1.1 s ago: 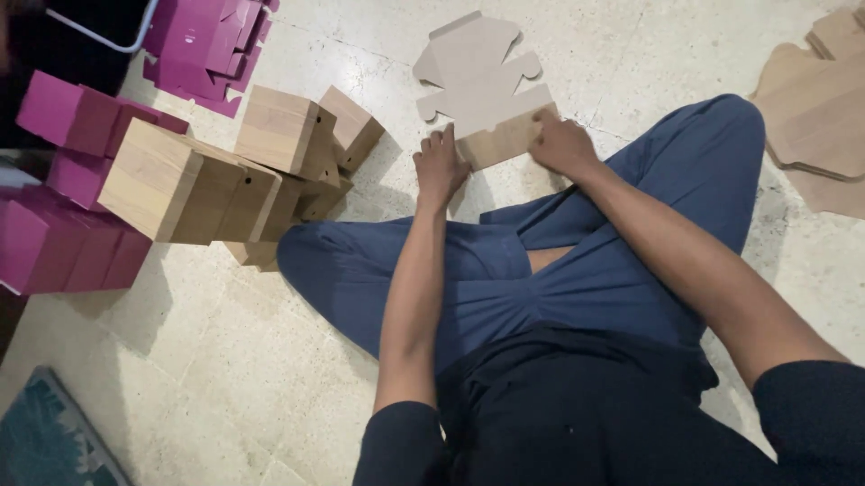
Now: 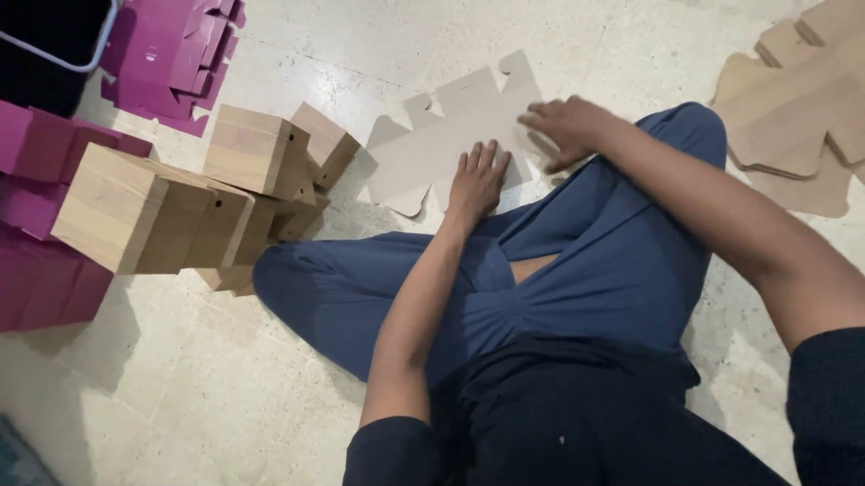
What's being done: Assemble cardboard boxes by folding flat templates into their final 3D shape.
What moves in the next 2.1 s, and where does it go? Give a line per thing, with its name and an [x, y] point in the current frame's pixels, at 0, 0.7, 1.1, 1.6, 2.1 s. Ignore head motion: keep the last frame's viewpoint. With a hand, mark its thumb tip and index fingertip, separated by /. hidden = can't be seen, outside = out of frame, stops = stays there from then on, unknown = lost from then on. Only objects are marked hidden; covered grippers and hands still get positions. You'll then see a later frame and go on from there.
left hand: [502, 177]/[507, 154] [491, 184]/[514, 151] [505, 175]/[537, 145] [504, 180]/[529, 146] [490, 180]/[513, 146]
right hand: [546, 172]/[523, 120] [542, 145]/[531, 122] [537, 127]/[559, 74] [536, 144]/[553, 71] [550, 137]/[543, 79]

